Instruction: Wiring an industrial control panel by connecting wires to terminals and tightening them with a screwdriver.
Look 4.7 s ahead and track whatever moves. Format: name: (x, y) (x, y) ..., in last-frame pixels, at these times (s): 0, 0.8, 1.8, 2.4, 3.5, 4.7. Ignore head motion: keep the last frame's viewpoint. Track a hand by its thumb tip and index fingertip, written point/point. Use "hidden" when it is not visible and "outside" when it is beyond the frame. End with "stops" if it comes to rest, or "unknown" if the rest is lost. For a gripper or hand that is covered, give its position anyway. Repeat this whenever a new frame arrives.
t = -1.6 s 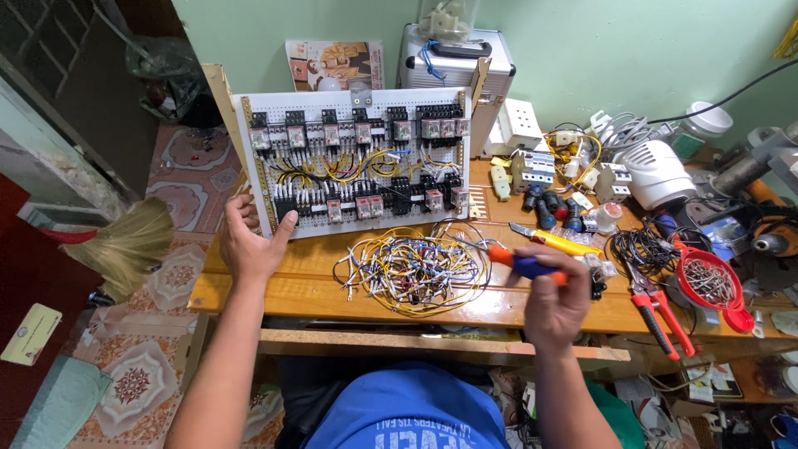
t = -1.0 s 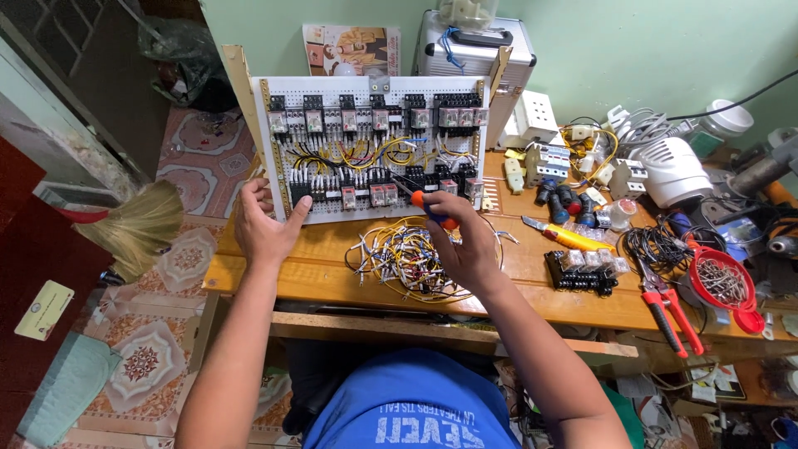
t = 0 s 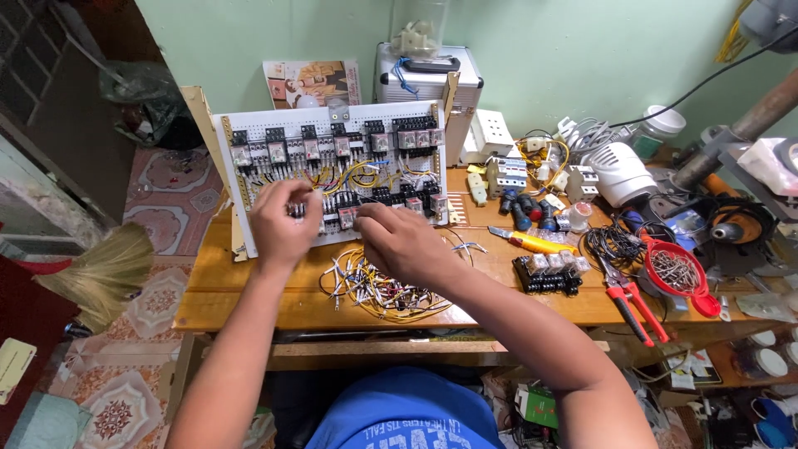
orange and blue screwdriver: (362, 224) (363, 223) (360, 226) (376, 236) (370, 228) (363, 231)
left hand: (317, 191)/(313, 190) (353, 183)/(343, 184) (358, 175)/(347, 182) (352, 168)/(344, 179) stops

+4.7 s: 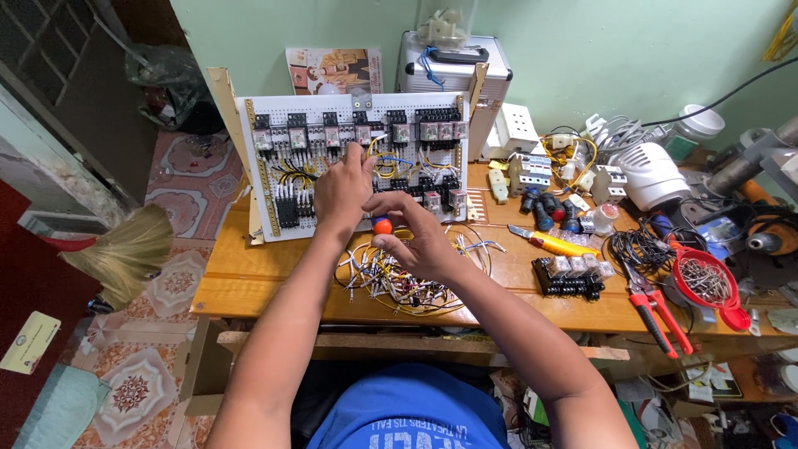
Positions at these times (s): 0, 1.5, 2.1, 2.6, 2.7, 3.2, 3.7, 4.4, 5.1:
orange and blue screwdriver: (382, 223) (386, 224) (388, 223) (499, 228) (515, 232) (508, 243) (458, 224) (399, 212) (378, 215)
short yellow wire: (374, 146) (372, 144) (365, 148) (403, 201) (417, 242) (404, 247) hidden hidden hidden
left hand: (374, 157)/(365, 168) (374, 158)/(363, 169) (365, 156)/(361, 168) (404, 215)/(398, 223) (421, 236)/(409, 241) (420, 241)/(410, 242) (341, 166)/(342, 161) (359, 171)/(360, 165) (369, 172)/(363, 171)
right hand: (375, 235)/(372, 211) (375, 238)/(375, 213) (386, 236)/(382, 219) (517, 253)/(524, 223) (535, 254)/(544, 225) (525, 258)/(534, 232) (467, 248)/(473, 221) (403, 227)/(407, 210) (379, 232)/(369, 222)

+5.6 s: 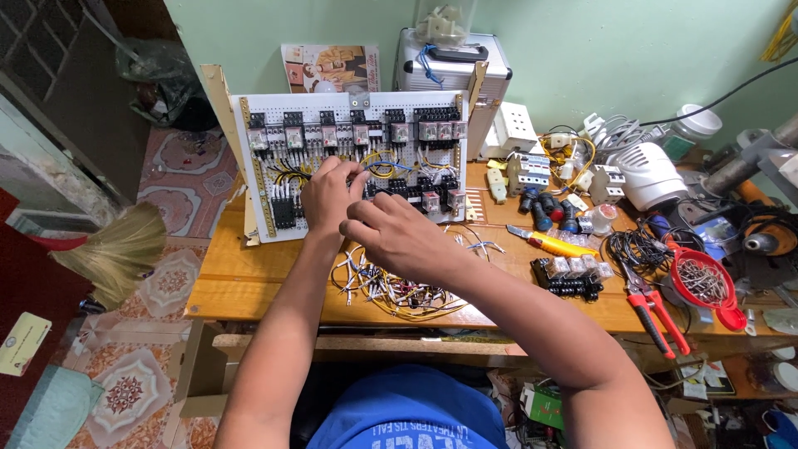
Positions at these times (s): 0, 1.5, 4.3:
short blue wire: (387, 163) (317, 255) (302, 233)
left hand: (368, 175)/(361, 173) (326, 282)/(321, 286) unknown
right hand: (363, 238)/(352, 230) (365, 242)/(359, 230) (390, 237)/(370, 223)

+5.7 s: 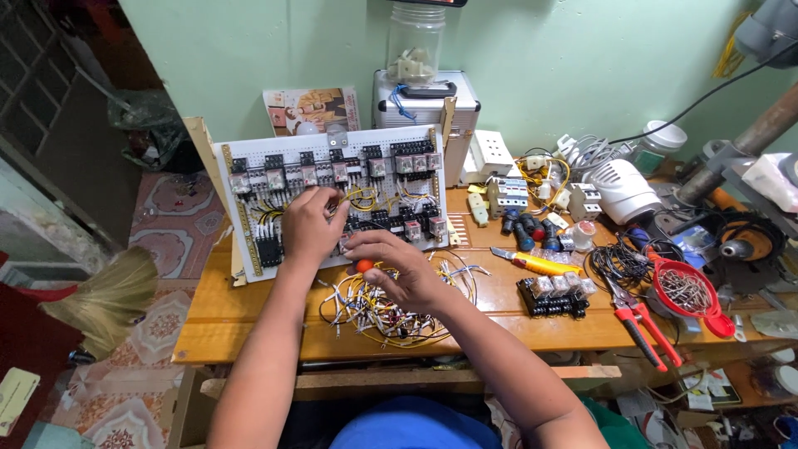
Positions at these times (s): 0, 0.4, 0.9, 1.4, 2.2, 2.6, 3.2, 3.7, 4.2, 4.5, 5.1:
orange and blue screwdriver: (363, 259) (359, 253) (355, 249) (356, 247) (343, 247) (337, 247) (335, 259) (334, 270) (336, 265) (338, 259) (343, 259)
left hand: (347, 206)/(340, 198) (342, 203)/(338, 200) (339, 203)/(336, 201) (339, 204)/(336, 202) (340, 204)/(335, 200) (337, 204)/(332, 201) (330, 198)/(327, 199) stops
right hand: (361, 273)/(346, 257) (357, 270)/(350, 251) (364, 272)/(351, 256) (367, 267)/(353, 252) (331, 276)/(319, 266) (334, 267)/(326, 259) (316, 283)/(322, 274) (323, 293)/(320, 263) (325, 285)/(323, 255) (341, 272)/(320, 253) (339, 269)/(329, 257)

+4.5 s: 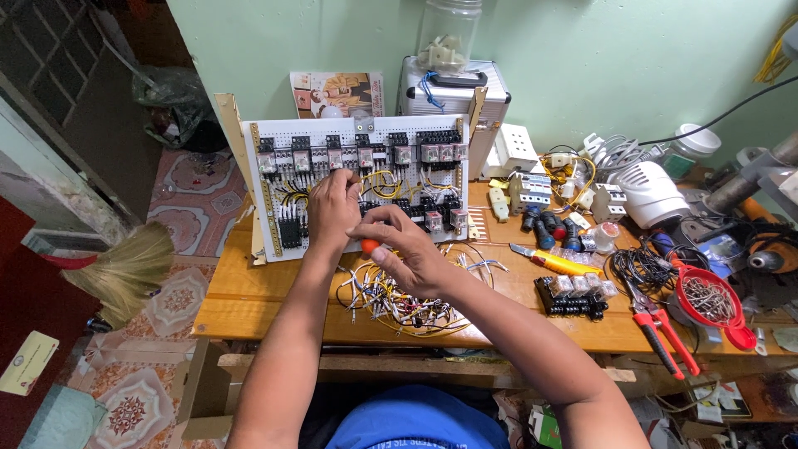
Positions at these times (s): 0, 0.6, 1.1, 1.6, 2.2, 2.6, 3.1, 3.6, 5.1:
short yellow wire: hidden hidden hidden hidden (363, 182) (346, 274) (364, 264) (373, 266) hidden
left hand: (360, 183)/(355, 185) (359, 184)/(356, 184) (359, 183)/(356, 184) (360, 184)/(356, 184) (358, 182)/(356, 183) (340, 275)/(343, 271) (381, 264)/(368, 242) (373, 275)/(366, 266) (357, 208)/(354, 201)
right hand: (373, 255)/(352, 234) (371, 251)/(361, 239) (369, 256)/(374, 232) (369, 255)/(366, 234) (359, 262)/(365, 236) (361, 265)/(368, 243) (362, 265)/(367, 242) (375, 253)/(378, 237) (352, 274)/(349, 262)

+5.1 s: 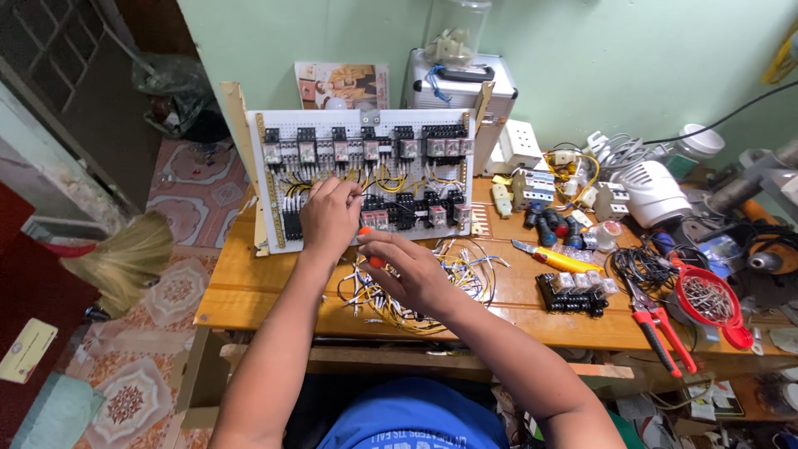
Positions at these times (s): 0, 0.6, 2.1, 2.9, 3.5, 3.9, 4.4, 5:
orange and blue screwdriver: (370, 246) hidden hidden (362, 231) (368, 232) (361, 246) (370, 232) (373, 256)
left hand: (362, 200)/(360, 193) (362, 198)/(360, 192) (364, 196)/(352, 199) (365, 195)/(352, 199) (368, 198)/(358, 199) (362, 196)/(355, 196) (356, 194)/(352, 189) (348, 189)/(347, 186)
right hand: (360, 266)/(357, 253) (349, 246)/(356, 241) (357, 254)/(340, 245) (361, 247)/(351, 240) (361, 249)/(353, 243) (359, 258)/(348, 251) (363, 256)/(362, 248) (352, 262)/(350, 252)

